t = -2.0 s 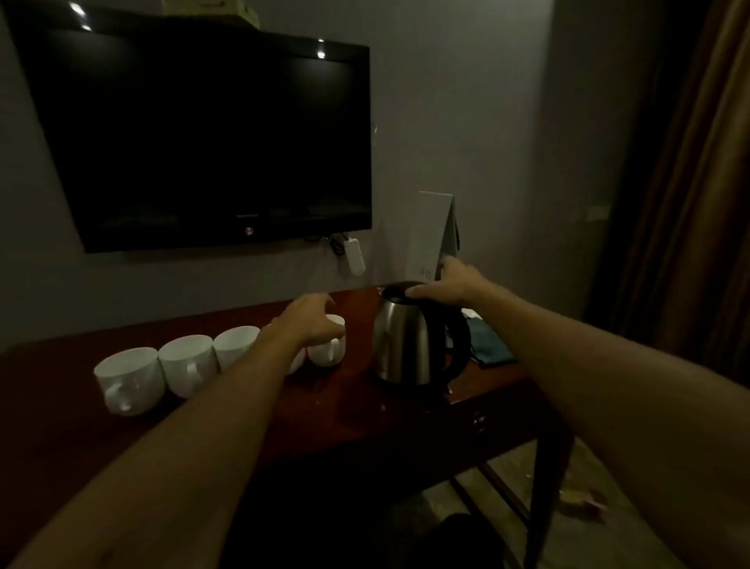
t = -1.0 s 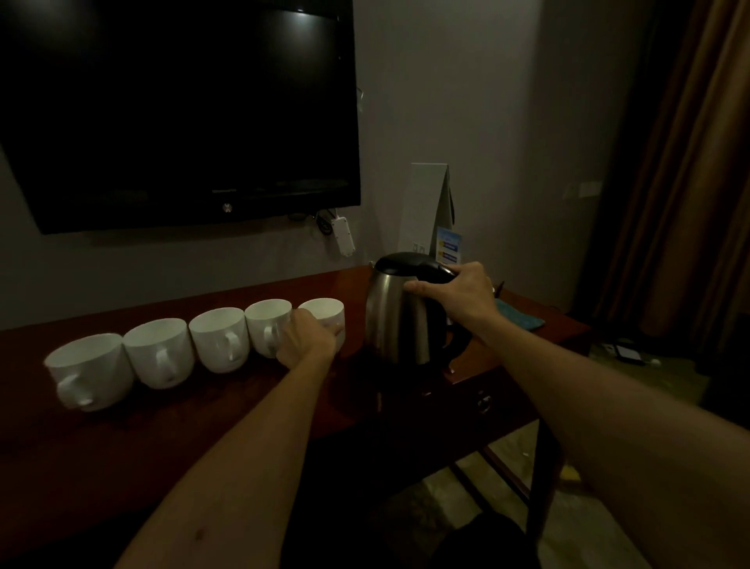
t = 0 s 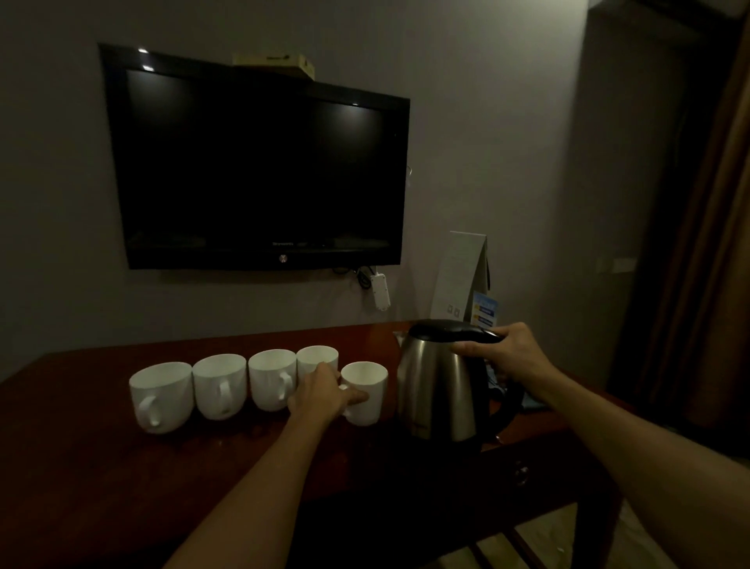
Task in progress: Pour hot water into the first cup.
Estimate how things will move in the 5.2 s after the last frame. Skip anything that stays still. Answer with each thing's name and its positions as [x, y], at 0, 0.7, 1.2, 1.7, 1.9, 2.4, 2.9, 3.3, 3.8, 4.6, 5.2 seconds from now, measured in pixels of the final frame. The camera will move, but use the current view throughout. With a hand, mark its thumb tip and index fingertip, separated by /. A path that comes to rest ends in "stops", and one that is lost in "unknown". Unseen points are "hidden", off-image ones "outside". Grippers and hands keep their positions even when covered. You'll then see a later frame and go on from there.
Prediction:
stainless steel electric kettle: [444, 384] [436, 384] [432, 384] stops
right hand: [457, 349]/[467, 352] [447, 342]/[458, 348] [437, 340]/[450, 347] [436, 338]/[448, 342] [434, 338]/[447, 341] [433, 343]/[449, 344] [431, 341]/[446, 343] [433, 340]/[448, 343] [430, 339]/[450, 343] stops

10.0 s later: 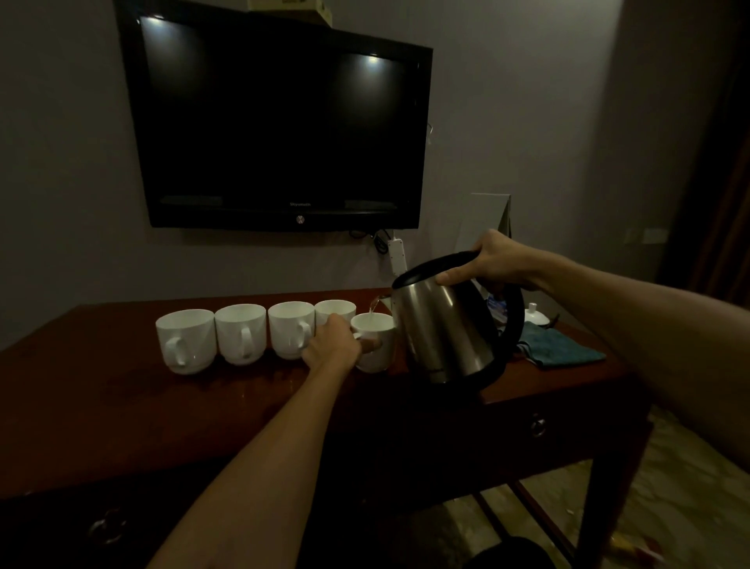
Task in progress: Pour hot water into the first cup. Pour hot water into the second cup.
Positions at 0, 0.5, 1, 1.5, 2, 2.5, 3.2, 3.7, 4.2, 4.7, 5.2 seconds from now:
white ceramic cup: [373, 343] [374, 342] [373, 342] [373, 342] [373, 343] [374, 342] [373, 342] [374, 342] [374, 342] [379, 331] [377, 323]
left hand: [377, 337]/[352, 332] [379, 337]/[353, 332] [375, 336]/[352, 331] [378, 335]/[353, 330] [373, 334]/[350, 331] [380, 337]/[351, 334] [374, 333]/[351, 331] [372, 334]/[351, 331] [376, 334]/[353, 333] [377, 328]/[362, 323] [377, 322]/[366, 322]
right hand: [440, 279]/[465, 282] [441, 278]/[463, 282] [439, 277]/[462, 280] [439, 278]/[461, 281] [439, 279]/[463, 282] [437, 278]/[463, 281] [437, 277]/[460, 281] [442, 278]/[464, 282] [463, 284]/[480, 291] [464, 297]/[474, 306] [464, 294]/[476, 303]

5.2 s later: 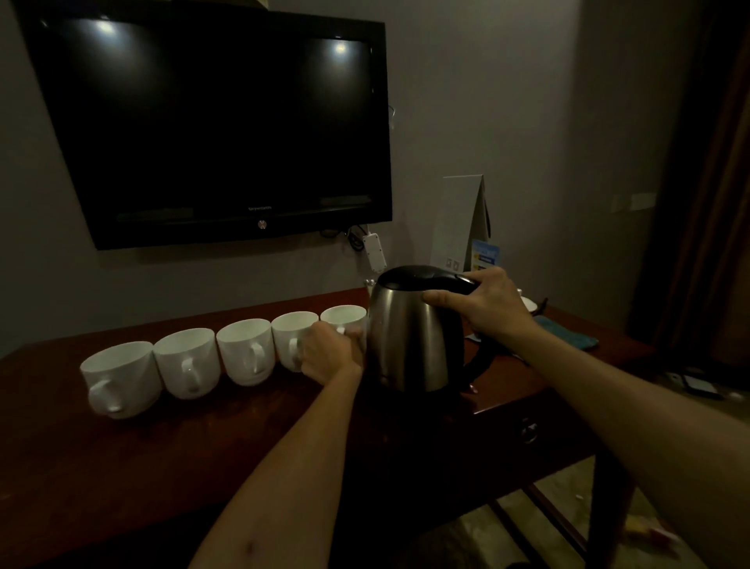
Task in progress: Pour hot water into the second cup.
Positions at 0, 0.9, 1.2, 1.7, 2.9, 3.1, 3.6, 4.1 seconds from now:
stainless steel electric kettle: [417, 332] [418, 330] [418, 330] [420, 335] [403, 348] [399, 346] [394, 344] [392, 343]
white ceramic cup: [294, 340] [295, 341] [297, 341] [306, 364] [305, 379] stops
left hand: [342, 333]/[330, 334] [307, 341]/[273, 332] [309, 338]/[269, 334] [317, 353]/[289, 370] [305, 381]/[275, 378] stops
right hand: [428, 296]/[445, 303] [428, 294]/[444, 301] [428, 294]/[445, 301] [432, 300]/[447, 304] [401, 293]/[428, 297] [394, 290]/[420, 292] [386, 288]/[411, 287] [383, 289]/[413, 289]

